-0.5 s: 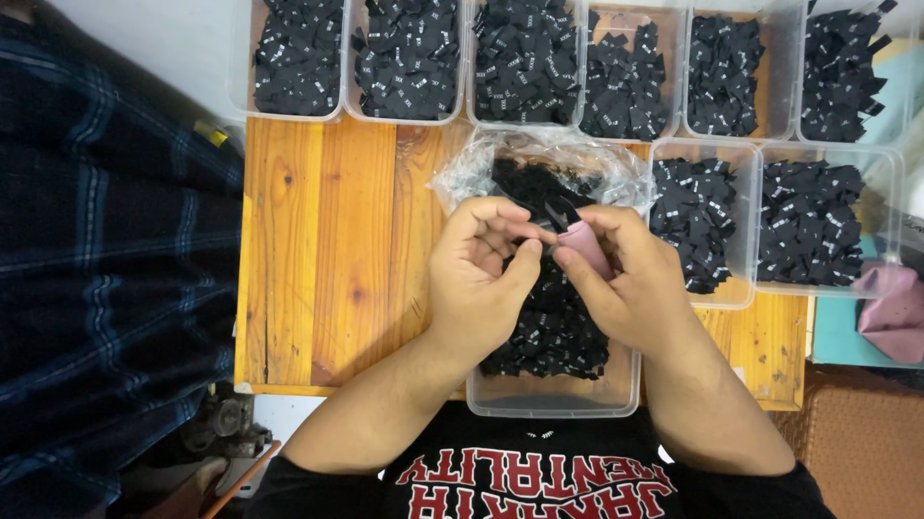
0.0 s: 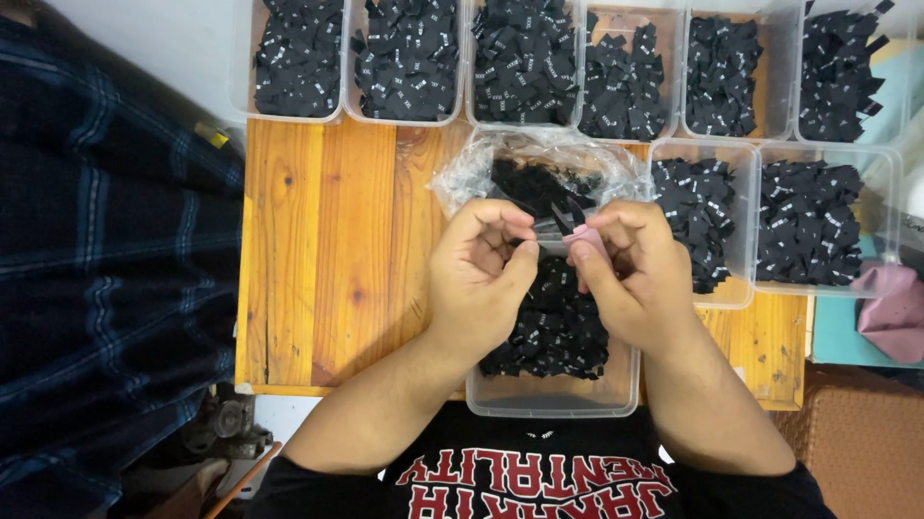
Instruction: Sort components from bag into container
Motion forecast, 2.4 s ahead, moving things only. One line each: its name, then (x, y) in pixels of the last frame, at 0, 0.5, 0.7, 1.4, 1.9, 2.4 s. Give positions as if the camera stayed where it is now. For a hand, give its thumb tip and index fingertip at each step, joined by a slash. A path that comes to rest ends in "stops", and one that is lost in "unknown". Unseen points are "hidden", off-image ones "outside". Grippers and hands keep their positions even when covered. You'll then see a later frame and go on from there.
pink thread snips: (580, 234) (586, 232) (583, 232) (624, 243) (629, 249) (632, 250)
left hand: (531, 236)/(523, 218) (539, 241)/(528, 220) (542, 240)/(528, 214) (569, 258)/(544, 220) (570, 260)/(551, 209) (572, 256)/(561, 212)
right hand: (581, 244)/(594, 218) (591, 234)/(601, 220) (594, 233)/(594, 222) (586, 253)/(590, 211) (582, 251)/(585, 242) (586, 247)/(589, 242)

